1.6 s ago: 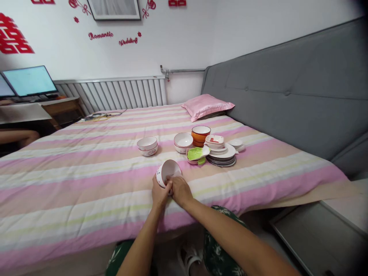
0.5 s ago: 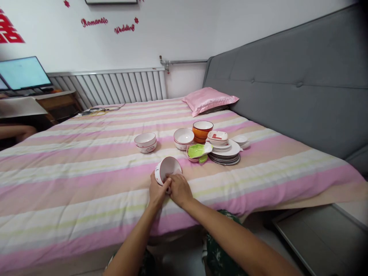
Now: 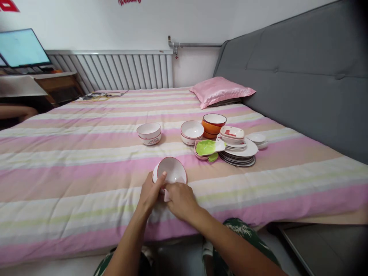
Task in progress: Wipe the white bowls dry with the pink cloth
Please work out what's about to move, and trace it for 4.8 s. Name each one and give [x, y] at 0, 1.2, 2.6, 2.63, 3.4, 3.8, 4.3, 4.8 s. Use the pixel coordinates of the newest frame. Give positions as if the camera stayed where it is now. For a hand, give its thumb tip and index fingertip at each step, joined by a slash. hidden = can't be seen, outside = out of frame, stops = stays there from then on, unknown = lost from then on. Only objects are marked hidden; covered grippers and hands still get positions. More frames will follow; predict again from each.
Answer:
white bowl with red floral pattern: [170, 172] [173, 179] [175, 178] [176, 178] [174, 184] [170, 183] [181, 174] [179, 175]
pink cloth: [167, 194] [185, 159] [185, 162] [185, 162] [174, 170] [165, 178] [188, 161] [186, 164]
left hand: [165, 172]/[163, 171] [175, 181]/[168, 166] [179, 187]/[169, 168] [179, 187]/[169, 168] [178, 189]/[173, 173] [177, 188]/[172, 170] [189, 188]/[175, 165] [185, 186]/[175, 171]
right hand: [170, 197]/[162, 194] [185, 165]/[182, 154] [186, 161]/[184, 161] [186, 161]/[183, 163] [178, 177]/[169, 168] [168, 192]/[159, 182] [191, 164]/[182, 158] [191, 169]/[181, 160]

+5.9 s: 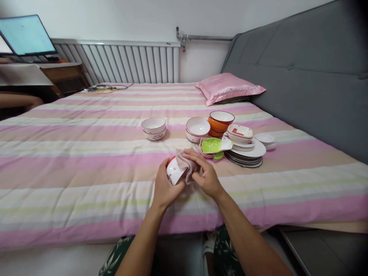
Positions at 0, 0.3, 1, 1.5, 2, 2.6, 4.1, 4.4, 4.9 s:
white bowl with red floral pattern: [175, 171] [177, 172] [182, 176] [181, 173] [177, 176] [174, 177] [175, 178] [177, 177] [177, 173]
pink cloth: [187, 165] [184, 160] [190, 166] [192, 157] [189, 163] [181, 171] [181, 171] [183, 167] [191, 159]
left hand: [183, 178]/[171, 159] [180, 181]/[173, 159] [183, 186]/[176, 161] [178, 187]/[173, 162] [179, 188]/[170, 163] [176, 188]/[171, 163] [184, 183]/[171, 159] [183, 181]/[175, 157] [181, 183]/[167, 157]
right hand: [195, 174]/[182, 156] [189, 168]/[181, 155] [190, 165]/[182, 156] [190, 165]/[183, 154] [188, 166]/[182, 155] [181, 167]/[174, 160] [183, 167]/[174, 160] [185, 166]/[177, 156] [186, 167]/[182, 155]

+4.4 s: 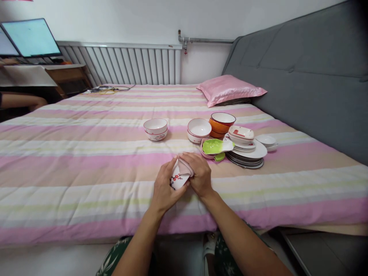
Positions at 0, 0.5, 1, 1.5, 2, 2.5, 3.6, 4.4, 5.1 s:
pink cloth: [185, 166] [192, 159] [194, 163] [186, 168] [192, 159] [194, 162] [192, 158] [184, 172] [190, 162]
left hand: [185, 181]/[178, 156] [183, 182]/[170, 157] [181, 187]/[172, 160] stops

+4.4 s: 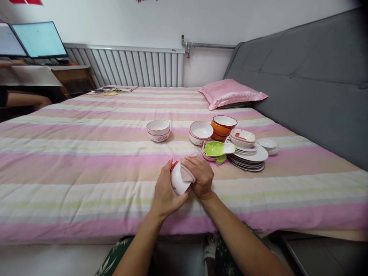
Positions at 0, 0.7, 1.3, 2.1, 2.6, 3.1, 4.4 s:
pink cloth: [187, 172] [193, 162] [190, 167] [191, 167] [193, 169] hidden [183, 168]
left hand: [186, 187]/[174, 160] [184, 186]/[174, 159] [182, 185]/[175, 159] [184, 187]/[182, 162] [180, 184]/[177, 161] [178, 184]/[171, 159] [182, 189]/[176, 166]
right hand: [190, 168]/[182, 161] [192, 164]/[186, 156] [190, 178]/[189, 154] [192, 165]/[193, 152] [196, 161]/[198, 156] unknown

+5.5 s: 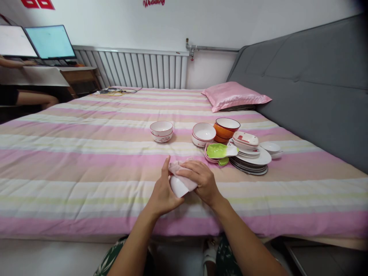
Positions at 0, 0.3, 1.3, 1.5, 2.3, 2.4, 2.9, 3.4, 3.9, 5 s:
white bowl with red floral pattern: [180, 183] [180, 181] [181, 175] [180, 176] [179, 177] [180, 176] [180, 174] [173, 176] [175, 175] [176, 179]
pink cloth: [183, 176] [185, 171] [184, 185] [184, 185] [185, 167] [187, 164] [186, 159] [184, 165] [189, 169] [182, 171]
left hand: [181, 194]/[168, 157] [180, 193]/[168, 157] [178, 189]/[167, 158] [178, 189]/[167, 159] [182, 187]/[169, 157] [182, 186]/[168, 157] [181, 184]/[165, 157] [180, 182]/[170, 161] [178, 179]/[171, 164] [183, 185]/[173, 160]
right hand: [186, 175]/[176, 173] [186, 171]/[178, 167] [187, 170]/[182, 167] [189, 172]/[183, 163] [189, 167]/[183, 160] [191, 168]/[185, 158] [190, 170]/[185, 163] [188, 174]/[181, 161] [186, 173]/[181, 162] [188, 169]/[181, 160]

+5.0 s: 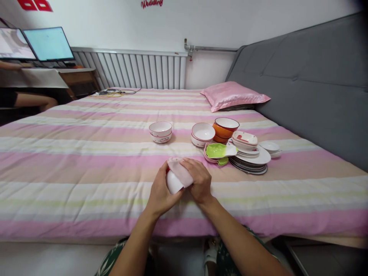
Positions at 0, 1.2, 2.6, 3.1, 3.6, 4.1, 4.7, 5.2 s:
white bowl with red floral pattern: [175, 180] [175, 173] [180, 176] [179, 175] [182, 179] [181, 178] [179, 176] [178, 176]
pink cloth: [181, 172] [185, 177] [181, 189] [180, 188] hidden hidden hidden hidden
left hand: [182, 186]/[172, 161] [174, 184]/[164, 161] [174, 187]/[177, 166] [171, 189]/[176, 166] [178, 192]/[174, 164] [178, 190]/[178, 164] [176, 188]/[173, 164] [179, 186]/[172, 165]
right hand: [187, 169]/[180, 161] [188, 178]/[182, 158] [186, 175]/[180, 162] [185, 175]/[181, 164] [189, 170]/[182, 163] [188, 171]/[181, 162] stops

